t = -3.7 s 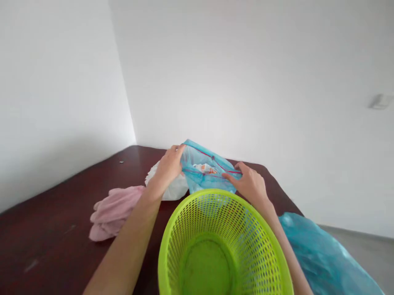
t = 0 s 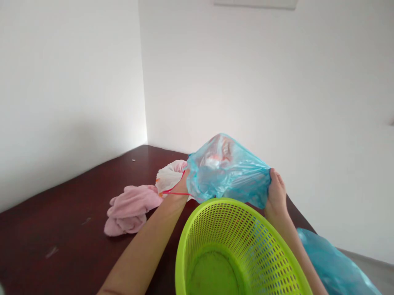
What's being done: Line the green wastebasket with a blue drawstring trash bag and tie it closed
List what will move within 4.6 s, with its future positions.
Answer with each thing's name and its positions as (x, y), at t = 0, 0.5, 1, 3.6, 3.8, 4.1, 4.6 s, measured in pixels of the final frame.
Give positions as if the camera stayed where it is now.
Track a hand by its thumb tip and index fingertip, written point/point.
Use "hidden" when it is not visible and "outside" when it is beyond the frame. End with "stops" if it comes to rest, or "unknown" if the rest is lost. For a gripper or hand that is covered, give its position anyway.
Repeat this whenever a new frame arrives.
blue drawstring trash bag: hidden (279, 178) hidden (337, 294) stops
orange and white crumpled wrapper: hidden (200, 159) (188, 155) (219, 190) stops

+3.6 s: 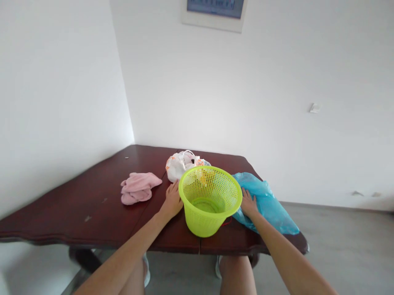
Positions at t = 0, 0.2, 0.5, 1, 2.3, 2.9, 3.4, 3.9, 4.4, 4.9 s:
blue drawstring trash bag: (268, 205) (268, 205) (268, 205) (268, 205) (268, 205) (258, 198) (262, 201) (262, 201) (262, 205) (256, 204)
right hand: (237, 197)/(238, 189) (237, 199)/(237, 191) (236, 202)/(236, 194) (237, 201)/(236, 194) (239, 193)/(238, 189) (256, 199)/(252, 196) (239, 210)/(242, 201) (236, 211)/(242, 189) (246, 214)/(243, 212) (250, 179)/(247, 180)

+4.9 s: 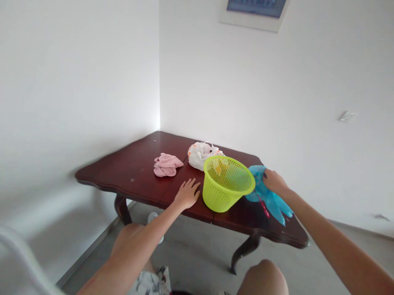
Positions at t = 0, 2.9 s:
blue drawstring trash bag: (266, 193) (216, 232)
left hand: (199, 191)/(199, 183) (192, 248)/(196, 248)
right hand: (263, 174)/(260, 174) (249, 210)/(254, 201)

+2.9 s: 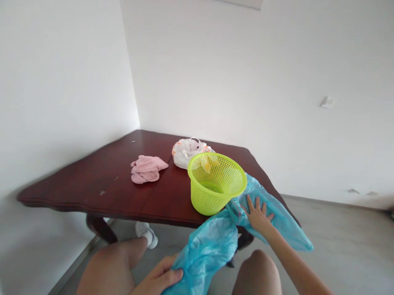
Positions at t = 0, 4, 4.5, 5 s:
blue drawstring trash bag: (206, 250) hidden (212, 147) (219, 158)
blue drawstring trash bag: (274, 215) (291, 223) stops

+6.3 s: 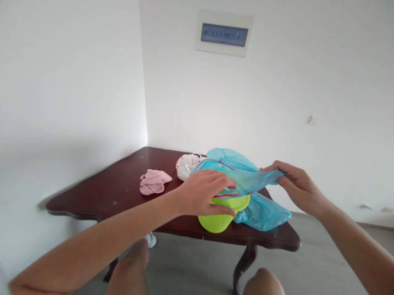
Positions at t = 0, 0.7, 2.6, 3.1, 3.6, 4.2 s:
blue drawstring trash bag: (233, 172) (233, 187) hidden (233, 200) (225, 207) (224, 193)
left hand: (235, 212)/(233, 190) (214, 200)/(216, 201) unknown
right hand: (269, 173)/(263, 178) (261, 217)/(247, 210) unknown

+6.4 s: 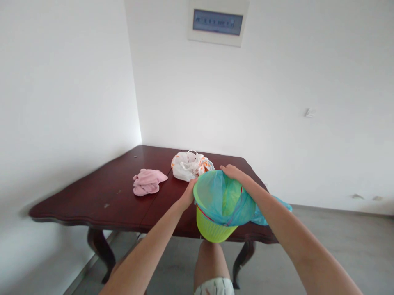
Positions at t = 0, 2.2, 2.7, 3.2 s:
green mesh wastebasket: (219, 208) (208, 192) (208, 192) hidden
right hand: (216, 166)/(219, 167) (227, 234)/(223, 218) (227, 234)/(225, 217) (241, 185)/(240, 196)

